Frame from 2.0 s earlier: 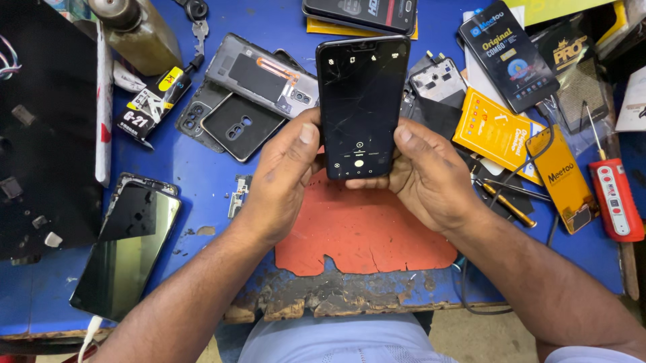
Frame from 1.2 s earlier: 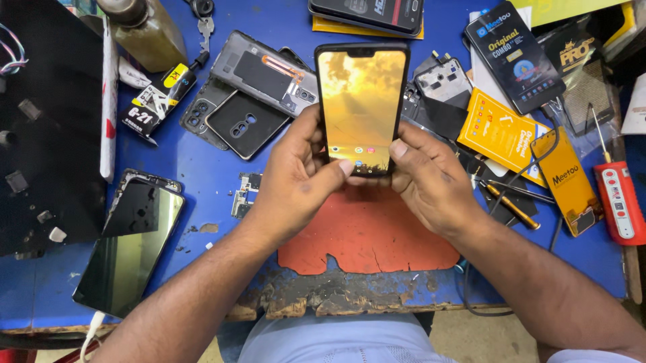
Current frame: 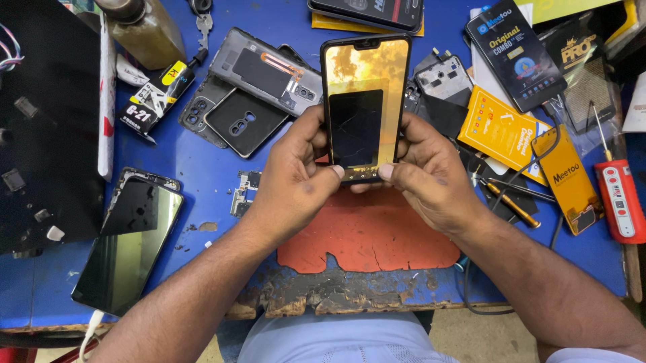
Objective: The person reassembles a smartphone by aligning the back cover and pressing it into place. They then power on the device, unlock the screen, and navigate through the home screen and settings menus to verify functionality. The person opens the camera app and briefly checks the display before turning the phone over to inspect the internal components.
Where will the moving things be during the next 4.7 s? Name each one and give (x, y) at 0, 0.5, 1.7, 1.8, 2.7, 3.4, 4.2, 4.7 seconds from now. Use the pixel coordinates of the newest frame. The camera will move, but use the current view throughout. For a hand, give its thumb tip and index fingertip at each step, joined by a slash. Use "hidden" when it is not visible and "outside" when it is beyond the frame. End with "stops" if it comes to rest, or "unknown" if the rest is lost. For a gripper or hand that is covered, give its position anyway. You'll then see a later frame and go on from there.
left hand: (340, 169)/(352, 109) (335, 171)/(350, 109) (338, 170)/(353, 109) (341, 173)/(354, 107) (341, 175)/(363, 117) (342, 158)/(368, 127) (332, 133)/(365, 115) (328, 128)/(363, 115)
right hand: (384, 169)/(369, 119) (388, 172)/(370, 118) (388, 169)/(374, 114) (389, 171)/(372, 114) (387, 169)/(382, 99) (390, 163)/(381, 95) (508, 76)/(496, 55) (553, 80)/(536, 70)

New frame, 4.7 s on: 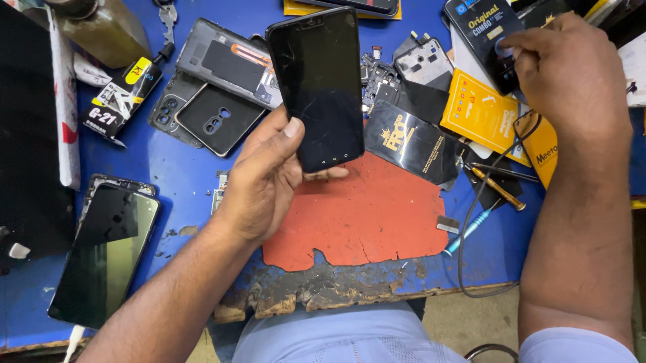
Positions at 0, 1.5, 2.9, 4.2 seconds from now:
left hand: (294, 120)/(333, 103) (292, 122)/(329, 104) (293, 125)/(328, 105) (280, 117)/(328, 118)
right hand: (530, 55)/(513, 46) (474, 57)/(523, 3) (522, 60)/(505, 41) (459, 84)/(454, 67)

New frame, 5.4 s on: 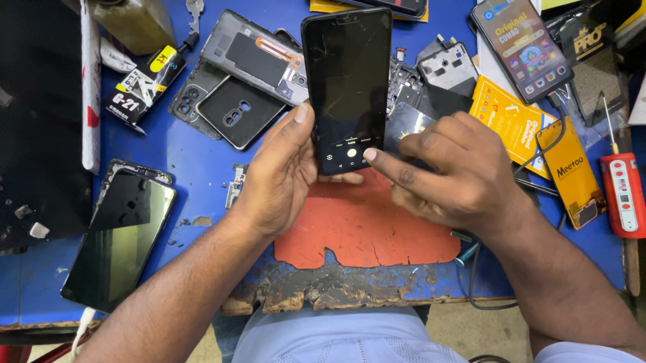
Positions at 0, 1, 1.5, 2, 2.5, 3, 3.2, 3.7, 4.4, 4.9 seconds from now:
right hand: (399, 173)/(371, 155) (404, 167)/(371, 148) (378, 179)/(346, 155) (408, 166)/(375, 149) (392, 188)/(367, 170) (372, 191)/(339, 166) (396, 175)/(362, 153) (410, 164)/(375, 145) stops

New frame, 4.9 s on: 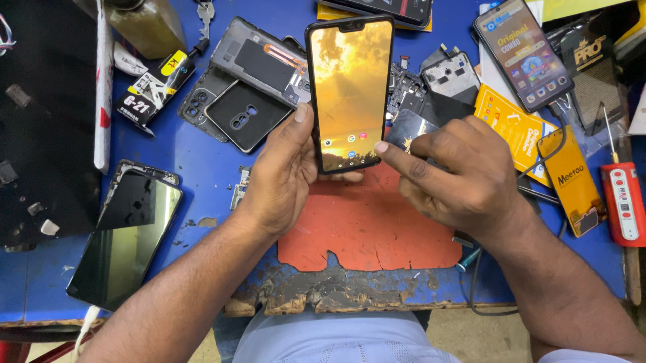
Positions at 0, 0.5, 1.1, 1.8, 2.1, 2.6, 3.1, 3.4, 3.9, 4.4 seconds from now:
black smartphone with cracked screen and no back cover: (349, 95) (352, 95) (356, 97) (358, 99) (356, 98) (359, 97) (360, 99) (352, 92) (356, 95) (365, 100)
left hand: (299, 104)/(353, 114) (301, 102)/(358, 117) (303, 106)/(358, 108) (302, 106)/(357, 107) (302, 106)/(357, 107) (301, 104)/(356, 106) (304, 105)/(359, 108) (300, 103)/(352, 100) (301, 108)/(357, 103) (309, 111)/(360, 108)
right hand: (414, 165)/(382, 149) (392, 181)/(369, 170) (414, 159)/(381, 140) (419, 150)/(384, 125) (419, 151)/(385, 126) (398, 182)/(370, 165) (414, 144)/(393, 114) (389, 187)/(365, 173) (395, 180)/(363, 156) (412, 139)/(392, 113)

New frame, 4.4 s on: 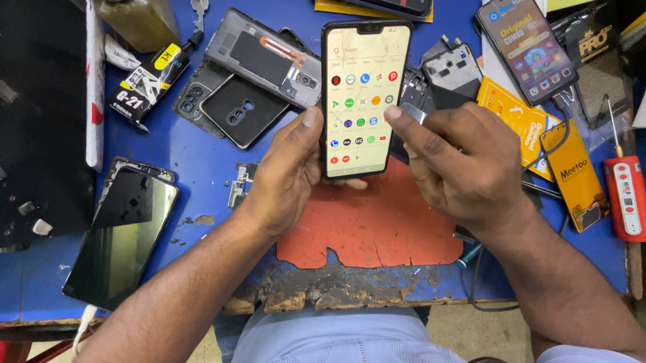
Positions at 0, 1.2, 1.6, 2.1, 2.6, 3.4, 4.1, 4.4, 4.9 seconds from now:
right hand: (411, 138)/(391, 112) (429, 130)/(406, 106) (426, 138)/(402, 113) (420, 133)/(400, 106) (408, 157)/(376, 137) (402, 165)/(370, 145) (420, 150)/(391, 127) (421, 148)/(392, 125) (408, 139)/(406, 95)

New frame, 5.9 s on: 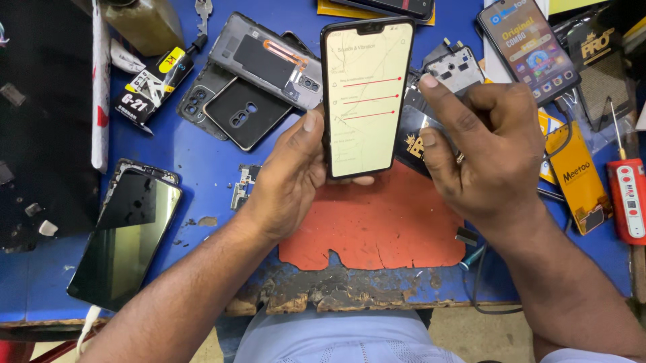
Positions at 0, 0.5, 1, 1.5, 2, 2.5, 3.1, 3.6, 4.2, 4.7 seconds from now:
black smartphone with cracked screen and no back cover: (364, 98) (364, 100) (376, 109) (360, 93) (355, 92) (320, 118) (296, 145) (305, 144) (336, 104) (332, 109)
left hand: (310, 113)/(363, 96) (308, 114)/(364, 98) (324, 126)/(374, 122) (304, 116)/(358, 94) (328, 124)/(356, 94) (378, 175)/(349, 93) (348, 207)/(343, 115) (348, 198)/(345, 116) (368, 165)/(347, 90) (338, 127)/(321, 87)
right hand: (427, 125)/(430, 84) (414, 139)/(414, 99) (392, 158)/(371, 118) (422, 130)/(419, 94) (396, 146)/(390, 99) (376, 198)/(379, 145) (367, 240)/(381, 167) (372, 227)/(378, 161) (414, 164)/(385, 137) (406, 161)/(351, 138)

